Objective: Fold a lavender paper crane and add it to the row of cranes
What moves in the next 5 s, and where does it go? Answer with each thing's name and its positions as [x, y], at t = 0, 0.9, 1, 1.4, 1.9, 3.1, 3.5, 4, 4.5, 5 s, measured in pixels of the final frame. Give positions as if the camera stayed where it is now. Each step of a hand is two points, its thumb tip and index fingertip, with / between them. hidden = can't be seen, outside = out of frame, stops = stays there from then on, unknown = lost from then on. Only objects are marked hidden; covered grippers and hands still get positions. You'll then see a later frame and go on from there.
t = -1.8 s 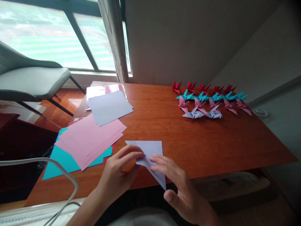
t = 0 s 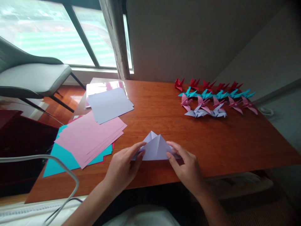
creased lavender origami paper: [155, 149] [153, 149] [152, 149] [156, 149] [154, 158] [156, 156] [167, 161] [164, 145] [159, 142] [159, 150]
left hand: [142, 153]/[146, 146] [151, 154]/[149, 136] [149, 154]/[149, 138] [150, 162]/[154, 161] [150, 174]/[157, 169] [156, 169]/[162, 168] [159, 157]/[165, 157] [157, 139]/[162, 139] [154, 135]/[158, 129] [159, 136]/[157, 140]
right hand: [170, 154]/[167, 144] [157, 155]/[159, 137] [157, 155]/[158, 138] [166, 148]/[164, 139] [165, 146]/[165, 135] [163, 151]/[157, 152] [169, 154]/[161, 158] [168, 142]/[162, 140] [159, 130]/[158, 131] [160, 136]/[160, 139]

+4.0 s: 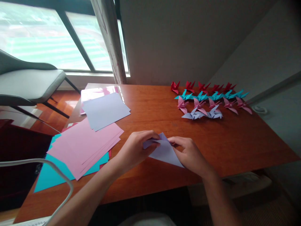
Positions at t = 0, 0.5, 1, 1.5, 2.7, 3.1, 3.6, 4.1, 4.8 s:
creased lavender origami paper: [163, 151] [157, 147] [158, 156] [157, 156] [157, 156] [157, 156] [163, 149] stops
left hand: [155, 145]/[160, 144] [152, 141]/[155, 134] [157, 141]/[155, 145] [157, 141]/[156, 147] [157, 141]/[156, 147] stops
right hand: [167, 147]/[161, 145] [157, 135]/[156, 136] [158, 141]/[158, 144] [158, 143]/[159, 145] [158, 142]/[159, 145] [158, 141]/[158, 144] [165, 134]/[166, 136] [167, 133]/[167, 135] [167, 133]/[168, 134]

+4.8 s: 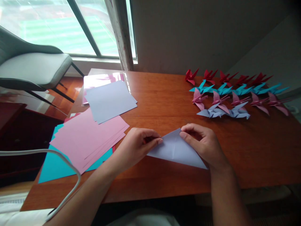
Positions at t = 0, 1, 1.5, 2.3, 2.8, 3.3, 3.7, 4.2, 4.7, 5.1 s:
creased lavender origami paper: [175, 150] [174, 149] [169, 146] [166, 143] [165, 145] [168, 142] [168, 140] [170, 145] [169, 142] [164, 145]
left hand: [163, 141]/[162, 146] [162, 141]/[161, 147] [155, 138]/[155, 142] [154, 138]/[158, 133] [158, 141]/[167, 140] [162, 150]/[167, 146] [166, 152]/[168, 146] [163, 152]/[166, 143] [166, 152]/[168, 144] [133, 152]/[146, 138]
right hand: [180, 133]/[180, 134] [178, 134]/[177, 134] [173, 133]/[172, 134] [168, 131]/[170, 131] [169, 134]/[168, 138] [172, 143]/[169, 145] [171, 151]/[170, 151] [213, 159]/[214, 165] [170, 144]/[171, 146] [171, 144]/[171, 146]

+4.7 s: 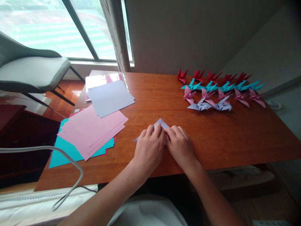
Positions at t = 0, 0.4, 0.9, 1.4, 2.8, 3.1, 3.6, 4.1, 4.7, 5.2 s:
creased lavender origami paper: [163, 132] [159, 135] [159, 134] [160, 134] [160, 135] [162, 136] [162, 132] [166, 136] [164, 142] [164, 142]
left hand: [161, 139]/[162, 134] [132, 140]/[142, 129] [156, 163]/[160, 145] [165, 172]/[164, 145] [142, 170]/[139, 145] [139, 167]/[136, 144] [151, 164]/[156, 147] [156, 148]/[159, 130] [158, 158]/[165, 157] [147, 156]/[157, 156]
right hand: [164, 133]/[165, 136] [165, 134]/[165, 136] [167, 138]/[164, 138] [166, 160]/[163, 144] [175, 156]/[172, 141] [176, 155]/[173, 142] [172, 136]/[170, 125] [178, 139]/[174, 131] [178, 143]/[173, 138] [179, 134]/[176, 130]

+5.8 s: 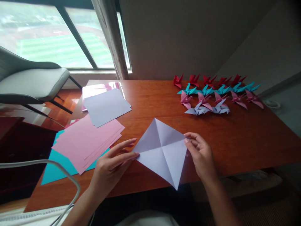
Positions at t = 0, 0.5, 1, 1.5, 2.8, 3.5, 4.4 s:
creased lavender origami paper: [161, 148] [158, 149] [156, 147] [158, 148] [159, 155] [163, 147] [160, 143]
left hand: [131, 156]/[139, 156] [129, 154]/[132, 154] [129, 154]/[133, 154] [136, 161]/[142, 162] [140, 155]/[148, 154] [140, 158]/[147, 158] [149, 141]/[146, 139]
right hand: [185, 139]/[184, 138] [186, 141]/[182, 137] [184, 149]/[173, 141] [182, 153]/[169, 146] [180, 163]/[172, 156] [179, 156]/[176, 158] [178, 145]/[180, 127]

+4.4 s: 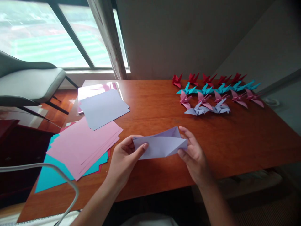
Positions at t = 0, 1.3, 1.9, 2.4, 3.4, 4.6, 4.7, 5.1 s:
left hand: [148, 144]/[145, 142] [148, 144]/[146, 150] [147, 144]/[144, 152] [148, 144]/[145, 152] [146, 143]/[142, 152] [145, 142]/[142, 143] [145, 142]/[142, 143] [142, 143]/[139, 145]
right hand: [178, 148]/[179, 128] [181, 136]/[180, 136] [182, 137]/[181, 136] [181, 137]/[181, 137] [183, 139]/[183, 138] [181, 139]/[180, 140] [180, 139]/[180, 139] [176, 142]/[177, 141]

